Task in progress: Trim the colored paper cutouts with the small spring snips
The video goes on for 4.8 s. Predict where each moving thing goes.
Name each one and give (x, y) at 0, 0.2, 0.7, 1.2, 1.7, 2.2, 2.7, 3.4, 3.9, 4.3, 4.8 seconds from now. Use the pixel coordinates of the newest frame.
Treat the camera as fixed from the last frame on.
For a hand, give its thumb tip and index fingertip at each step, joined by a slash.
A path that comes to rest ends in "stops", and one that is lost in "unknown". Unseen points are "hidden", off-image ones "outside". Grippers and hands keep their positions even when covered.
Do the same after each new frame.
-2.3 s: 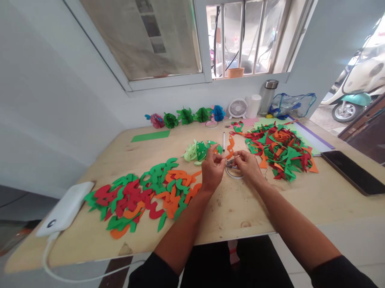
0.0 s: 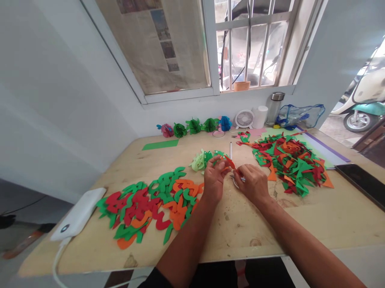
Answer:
orange wavy paper cutout: (229, 163) (225, 162) (225, 164) (234, 172) (228, 179) (229, 185) (232, 184) (231, 179) (233, 176) stops
left hand: (224, 163)/(220, 158) (232, 165)/(219, 155) (230, 165)/(218, 155) (232, 169)/(223, 156) (230, 167)/(224, 156) (236, 172)/(237, 162) (236, 170)/(231, 159) (232, 168)/(223, 157) (236, 168)/(235, 171) (236, 171)/(238, 170) (236, 172)/(238, 168)
right hand: (236, 171)/(239, 178) (235, 172)/(238, 179) (232, 174)/(236, 179) (236, 171)/(237, 177) (240, 164)/(239, 173) (240, 166)/(239, 165) (240, 166)/(242, 170) (235, 172)/(236, 164) (237, 170)/(239, 162) stops

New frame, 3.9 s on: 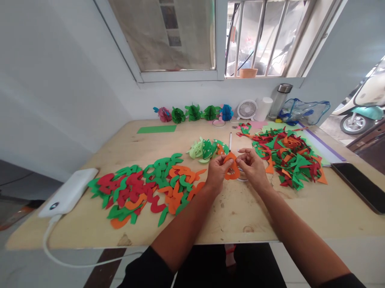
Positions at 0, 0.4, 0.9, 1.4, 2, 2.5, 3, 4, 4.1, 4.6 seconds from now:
right hand: (236, 160)/(240, 153) (237, 159)/(241, 152) (237, 159)/(241, 152) (237, 159)/(239, 154) (235, 160)/(235, 161) stops

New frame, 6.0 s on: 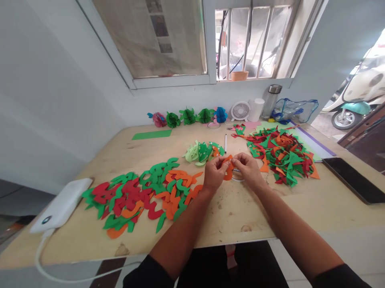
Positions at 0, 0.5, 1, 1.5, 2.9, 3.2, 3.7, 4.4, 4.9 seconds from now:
orange wavy paper cutout: (228, 168) (220, 162) (218, 160) (224, 191) (233, 202) stops
small spring snips: (236, 170) (236, 170) (233, 167) (250, 150) (261, 148) (261, 154) (267, 154) (253, 155) (252, 155)
thin white tape roll: (238, 174) (238, 174) (238, 174) (238, 174) (246, 163) (244, 164) (240, 164) (241, 166) (241, 167)
left hand: (231, 162)/(232, 161) (223, 157)/(222, 159) (217, 158)/(218, 158) (234, 187)/(229, 189) (241, 172)/(238, 170) (240, 170)/(242, 159) (236, 167)/(237, 157) stops
right hand: (232, 160)/(234, 163) (241, 154)/(239, 158) (234, 171)/(234, 167) (246, 151)/(249, 155) (250, 152)/(253, 157) (251, 155)/(252, 160) (265, 151)/(256, 156) (253, 157)/(246, 165) (253, 157)/(247, 166)

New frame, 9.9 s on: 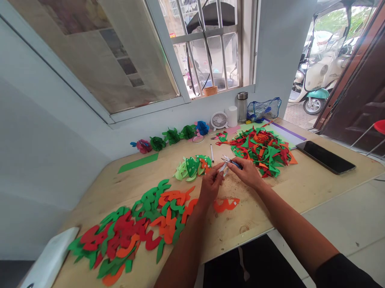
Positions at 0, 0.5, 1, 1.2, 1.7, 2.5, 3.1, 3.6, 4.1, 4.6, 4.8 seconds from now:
thin white tape roll: (223, 170) (223, 169) (223, 170) (223, 170) (223, 170) (219, 168) (220, 168) (220, 166) (231, 156) (233, 162) (233, 164)
left hand: (223, 173)/(225, 163) (223, 172)/(224, 163) (223, 172)/(224, 163) (223, 172)/(224, 164) (223, 173)/(224, 163) (220, 170)/(219, 160) (220, 171)/(219, 161) (220, 170)/(220, 162) (235, 168)/(236, 162) (215, 167)/(216, 162) (216, 169)/(217, 165)
right hand: (228, 165)/(231, 169) (228, 165)/(231, 167) (227, 166)/(230, 170) (227, 166)/(231, 171) (228, 166)/(230, 168) (226, 168)/(229, 171) (226, 167)/(230, 172) (229, 163)/(232, 166) (234, 160)/(237, 161) (228, 166)/(232, 163) (225, 169)/(229, 165)

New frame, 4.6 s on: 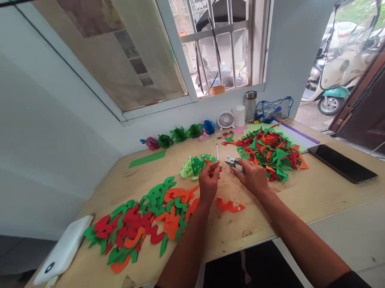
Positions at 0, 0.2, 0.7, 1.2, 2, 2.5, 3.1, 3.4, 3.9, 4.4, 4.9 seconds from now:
orange wavy paper cutout: (230, 206) (230, 206) (230, 206) (230, 206) (230, 206) (230, 206) (230, 206) (230, 206) (230, 206) (229, 204) (226, 186)
small spring snips: (234, 164) (231, 167) (230, 171) (230, 172) (230, 173) (231, 173) (236, 169) (239, 167) (244, 174) (245, 179) hidden
left hand: (220, 168)/(221, 163) (220, 170)/(221, 166) (222, 171)/(224, 170) (223, 172)/(225, 171) (221, 171)/(223, 169) (225, 173)/(227, 165) (218, 171)/(218, 161) (216, 172)/(216, 161) (215, 173)/(213, 159) (213, 171)/(210, 158) (213, 169)/(209, 158)
right hand: (232, 168)/(237, 164) (230, 171)/(234, 167) (227, 174)/(233, 171) (227, 175)/(233, 174) (226, 176)/(233, 174) (227, 176)/(232, 174) (235, 171)/(240, 169) (239, 171)/(243, 167) (246, 179)/(252, 174) (239, 202)/(241, 196) (235, 185)/(236, 189)

